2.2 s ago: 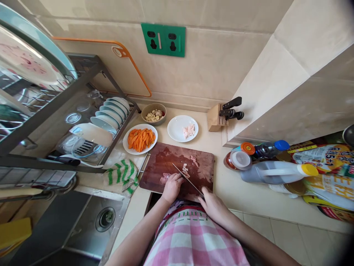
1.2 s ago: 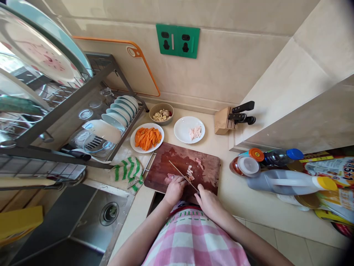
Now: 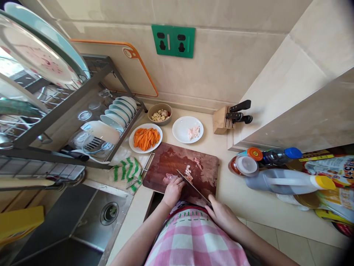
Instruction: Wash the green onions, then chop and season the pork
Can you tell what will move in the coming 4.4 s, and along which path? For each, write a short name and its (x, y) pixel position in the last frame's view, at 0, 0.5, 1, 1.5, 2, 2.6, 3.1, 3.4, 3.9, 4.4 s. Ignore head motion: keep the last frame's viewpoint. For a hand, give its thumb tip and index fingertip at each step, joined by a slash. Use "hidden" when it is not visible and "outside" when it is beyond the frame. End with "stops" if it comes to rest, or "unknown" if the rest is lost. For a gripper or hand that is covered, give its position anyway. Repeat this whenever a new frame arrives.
cleaver with black handle: (197, 190) (199, 187) (212, 197) (216, 189) (207, 196) (208, 164) (220, 163) (222, 182) (214, 186) (216, 184)
handful of diced pork: (189, 173) (189, 173) (189, 173) (189, 176) (189, 177) (195, 142) (196, 130) stops
small strip of raw pork: (198, 163) (198, 163) (198, 163) (198, 163) (198, 163) (198, 163) (198, 163) (200, 164) (192, 173) (194, 170)
left hand: (183, 185)/(188, 183) (181, 187)/(187, 184) (181, 184)/(183, 181) (183, 175)/(191, 174) (183, 183)/(188, 173) (194, 147)/(196, 142) (196, 135)/(197, 134) (199, 161)/(201, 161) (192, 178)/(196, 171) (196, 173)/(198, 171)
right hand: (208, 205)/(207, 204) (208, 201)/(207, 199) (232, 209)/(231, 211) (229, 205)/(228, 206) (214, 207)/(217, 215) (209, 169)/(212, 174) (222, 171)/(225, 178) (227, 194)/(227, 201) (225, 207)/(221, 198) (224, 203)/(221, 196)

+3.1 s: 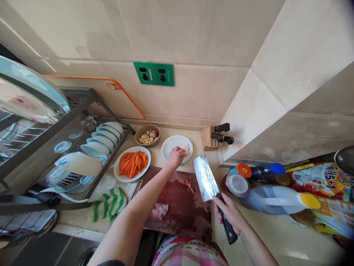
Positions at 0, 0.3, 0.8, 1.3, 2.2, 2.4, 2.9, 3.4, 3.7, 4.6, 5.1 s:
cleaver with black handle: (210, 188) (215, 209) (208, 215) (210, 212) (198, 203) (208, 213) (198, 201) (206, 214) (197, 212) (197, 213) (189, 205)
small strip of raw pork: (190, 186) (191, 189) (184, 201) (186, 196) (185, 198) (186, 198) (185, 199) stops
left hand: (185, 157)/(186, 155) (190, 186)/(192, 185) (184, 208)/(188, 199) (187, 201)/(190, 197) (187, 197)/(190, 194) (187, 197)/(190, 195) (187, 197)/(189, 195) (184, 199)/(186, 197) (185, 202)/(188, 202) (184, 207)/(187, 204) (184, 205)/(188, 205)
right hand: (213, 198)/(217, 205) (221, 225)/(223, 233) (221, 242)/(217, 229) (220, 237)/(216, 227) (209, 222)/(206, 216) (222, 236)/(217, 231) (207, 219)/(205, 215) (220, 237)/(216, 237) (208, 231)/(204, 226) (207, 233)/(204, 224) (200, 227)/(197, 221)

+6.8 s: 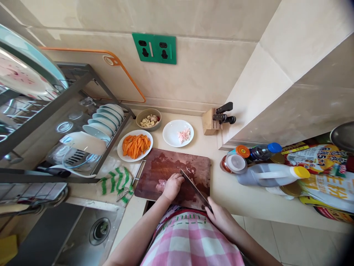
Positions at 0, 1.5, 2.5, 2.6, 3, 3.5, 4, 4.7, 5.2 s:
cleaver with black handle: (197, 191) (203, 192) (203, 190) (203, 190) (201, 194) (193, 194) (195, 191) (196, 190) (188, 191)
large piece of raw pork: (161, 185) (183, 182) (182, 183) (182, 183) (181, 183) (177, 184) stops
left hand: (184, 181)/(187, 182) (182, 184)/(184, 175) (182, 186)/(184, 182) (181, 187)/(183, 183) (181, 187)/(186, 183) (179, 186)/(185, 184) (176, 188)/(180, 184) (177, 186)/(179, 184) (178, 184)/(181, 182)
right hand: (208, 206)/(204, 202) (213, 207)/(210, 204) (213, 206)/(211, 205) (214, 207)/(211, 206) (213, 208)/(210, 208) (206, 211)/(203, 210) (205, 205)/(204, 205) (207, 208)/(205, 210) (201, 208)/(198, 208)

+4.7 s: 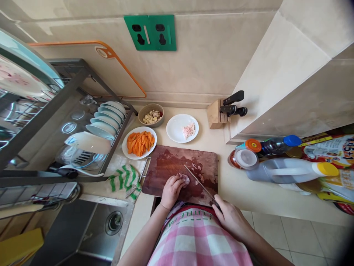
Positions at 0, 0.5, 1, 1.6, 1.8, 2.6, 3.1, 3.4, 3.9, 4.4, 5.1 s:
cleaver with black handle: (203, 187) (194, 188) (183, 178) (195, 189) (200, 195) (186, 177) (193, 190) (192, 190) (186, 182) (188, 196) (216, 195)
large piece of raw pork: (184, 180) (182, 182) (182, 183) (181, 183) (183, 184) (182, 186) (182, 186) (181, 187) (179, 185) (181, 181) (191, 183)
left hand: (183, 183)/(185, 181) (184, 181)/(187, 179) (184, 183)/(188, 183) (181, 184)/(184, 181) (182, 183)/(185, 182) (180, 188)/(184, 185) (181, 185)/(183, 185) (180, 185)/(183, 186) (175, 188)/(177, 187) (183, 179)/(186, 180) (192, 184)/(191, 182)
right hand: (215, 205)/(213, 208) (209, 205)/(206, 205) (196, 193)/(194, 189) (209, 206)/(207, 206) (210, 212)/(208, 212) (194, 191)/(193, 189) (201, 203)/(201, 204) (199, 203)/(198, 203) (195, 195)/(195, 196) (207, 210)/(199, 204) (233, 215)/(229, 212)

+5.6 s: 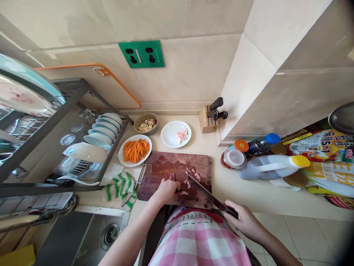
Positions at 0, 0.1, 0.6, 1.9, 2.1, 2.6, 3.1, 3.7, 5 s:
cleaver with black handle: (209, 195) (212, 191) (210, 193) (211, 191) (212, 191) (213, 192) (207, 191) (206, 190) (199, 185)
left hand: (183, 193)/(179, 190) (185, 191)/(182, 188) (188, 186)/(187, 188) (191, 180)/(190, 179) (189, 178)/(189, 177) (190, 181)/(192, 180) (190, 183)/(193, 181) (189, 182)/(192, 180) (186, 182)/(189, 181)
right hand: (226, 213)/(222, 210) (226, 210)/(223, 207) (224, 211)/(220, 209) (223, 208)/(221, 202) (226, 210)/(223, 206) (228, 210)/(226, 209) (222, 207)/(218, 204) (220, 205)/(217, 204) (214, 201)/(211, 199)

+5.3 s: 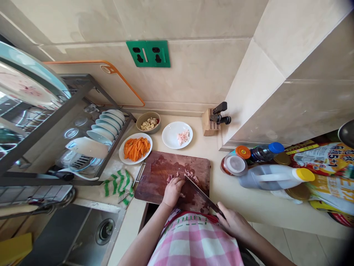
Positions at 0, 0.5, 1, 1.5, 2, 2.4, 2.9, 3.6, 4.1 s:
cleaver with black handle: (204, 196) (196, 190) (196, 193) (200, 187) (198, 188) (203, 188) (200, 192) (196, 190) (199, 191)
large piece of raw pork: (171, 180) (172, 180) (168, 180) (180, 177) (176, 177) (180, 176) stops
left hand: (182, 185)/(186, 182) (184, 188)/(186, 183) (169, 180)/(167, 180) (182, 179)/(179, 178) (179, 179)/(179, 180) (183, 180)/(184, 178) (183, 182)/(185, 180) stops
right hand: (217, 212)/(215, 210) (208, 205)/(205, 203) (211, 209)/(207, 205) (211, 204)/(209, 201) (209, 201)/(206, 197) (214, 204)/(212, 200) (212, 210)/(210, 209) (206, 207)/(204, 205) (210, 212)/(207, 209)

